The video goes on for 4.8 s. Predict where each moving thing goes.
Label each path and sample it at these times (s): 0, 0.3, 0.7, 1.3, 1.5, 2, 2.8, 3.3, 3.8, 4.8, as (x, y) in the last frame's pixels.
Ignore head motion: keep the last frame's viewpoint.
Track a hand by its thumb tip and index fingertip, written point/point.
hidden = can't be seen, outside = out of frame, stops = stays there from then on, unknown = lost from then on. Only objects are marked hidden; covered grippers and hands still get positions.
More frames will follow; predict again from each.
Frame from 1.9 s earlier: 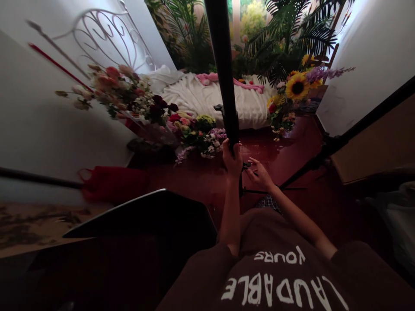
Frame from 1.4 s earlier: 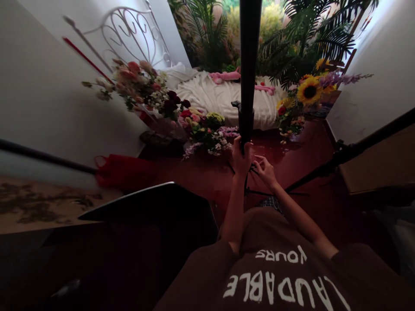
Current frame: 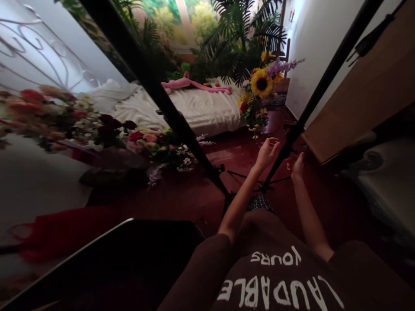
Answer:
black light stand: (176, 123) (176, 123) (176, 123) (176, 123) (176, 123) (176, 123) (176, 123) (176, 123) (192, 125) (196, 126)
black light stand: (293, 134) (295, 134) (297, 133) (304, 120) (320, 92) (317, 97) (317, 98) (321, 94) stops
left hand: (278, 143)/(277, 142) (296, 148)/(292, 143) (295, 148)/(291, 143) (292, 147)/(291, 141) (292, 147)/(291, 142) (292, 147)/(291, 143) (292, 148)/(292, 142) (239, 144)/(243, 144) (213, 166)/(210, 162) (214, 166)/(211, 162)
right hand: (304, 151)/(290, 157) (301, 150)/(298, 154) (299, 152)/(299, 151) unknown

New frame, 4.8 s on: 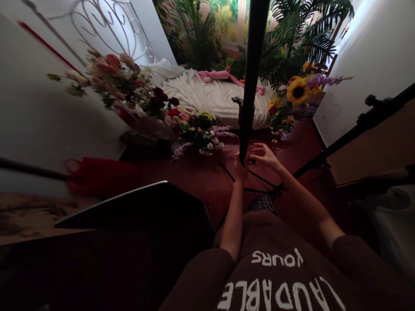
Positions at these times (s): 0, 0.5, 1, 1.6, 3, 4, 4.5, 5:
black light stand: (246, 117) (247, 116) (243, 139) (243, 144) stops
black light stand: (376, 114) (376, 114) (376, 114) (376, 114) (376, 114) (368, 115) (369, 116) (342, 141)
right hand: (250, 157)/(254, 146) (234, 127)/(240, 106) (236, 151)/(242, 135) (252, 163)/(254, 155) (297, 164)/(293, 167) (325, 164)/(328, 166) (347, 123)/(357, 112) (324, 142)/(337, 135)

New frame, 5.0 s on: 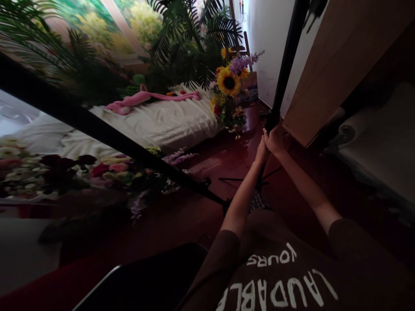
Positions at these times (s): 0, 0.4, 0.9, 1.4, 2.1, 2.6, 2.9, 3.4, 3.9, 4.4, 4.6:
black light stand: (176, 175) (176, 175) (176, 175) (176, 175) (178, 177) (178, 177) (174, 179) (152, 161) (152, 160) (152, 160) (149, 161)
right hand: (261, 128)/(269, 115) (266, 141)/(270, 129) (276, 138)/(275, 136) (277, 143)/(278, 145) (211, 174)/(210, 184) (203, 183)/(206, 183) (208, 187)/(203, 180) (215, 192)/(205, 180) (203, 184)/(206, 181) (201, 179)/(208, 184) (205, 181)/(210, 184)

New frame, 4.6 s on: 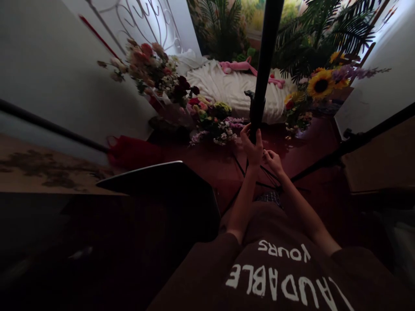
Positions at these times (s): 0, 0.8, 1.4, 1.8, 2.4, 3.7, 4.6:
black light stand: (352, 143) (353, 145) (349, 145) (352, 145) (405, 111) (401, 111) (401, 113)
left hand: (258, 131)/(251, 124) (333, 159)/(330, 153) (339, 160)/(336, 153) (336, 160)/(336, 152) (337, 158)/(337, 153) (337, 158)/(337, 154) (292, 128)/(294, 133)

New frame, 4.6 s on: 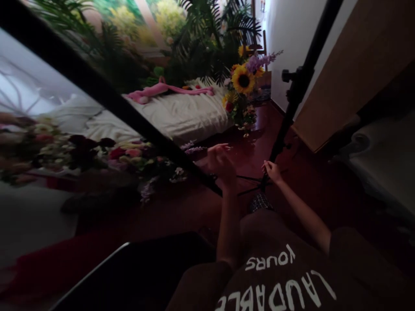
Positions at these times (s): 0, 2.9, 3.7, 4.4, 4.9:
black light stand: (161, 144) (192, 168) (186, 175) (191, 168) (191, 168)
left hand: (216, 150)/(224, 149) (193, 181)/(199, 170) (181, 187)/(189, 178) (268, 147)/(267, 145) (282, 142)/(280, 138)
right hand: (264, 160)/(263, 168) (217, 170)/(215, 171) (211, 172)/(218, 178) (295, 147)/(284, 151) (287, 142)/(286, 148)

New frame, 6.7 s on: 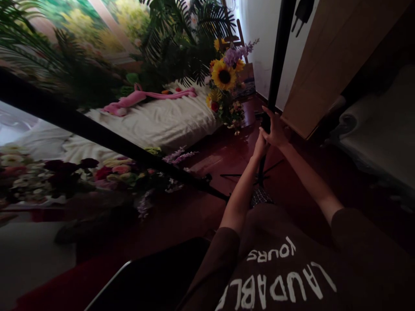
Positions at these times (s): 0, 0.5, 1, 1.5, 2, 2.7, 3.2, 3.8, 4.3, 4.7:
black light stand: (180, 175) (180, 175) (180, 175) (180, 175) (186, 172) (185, 172) (179, 168) (157, 150) (159, 150) (163, 145)
left hand: (272, 136)/(265, 127) (271, 134)/(267, 130) (272, 135)/(266, 131) (176, 159)/(184, 151) (194, 184)/(193, 180) (194, 183)/(190, 178) (188, 179)/(184, 175) (173, 173)/(166, 166) (172, 173)/(165, 166) (168, 176)/(158, 172)
right hand: (260, 128)/(263, 110) (277, 133)/(281, 126) unknown

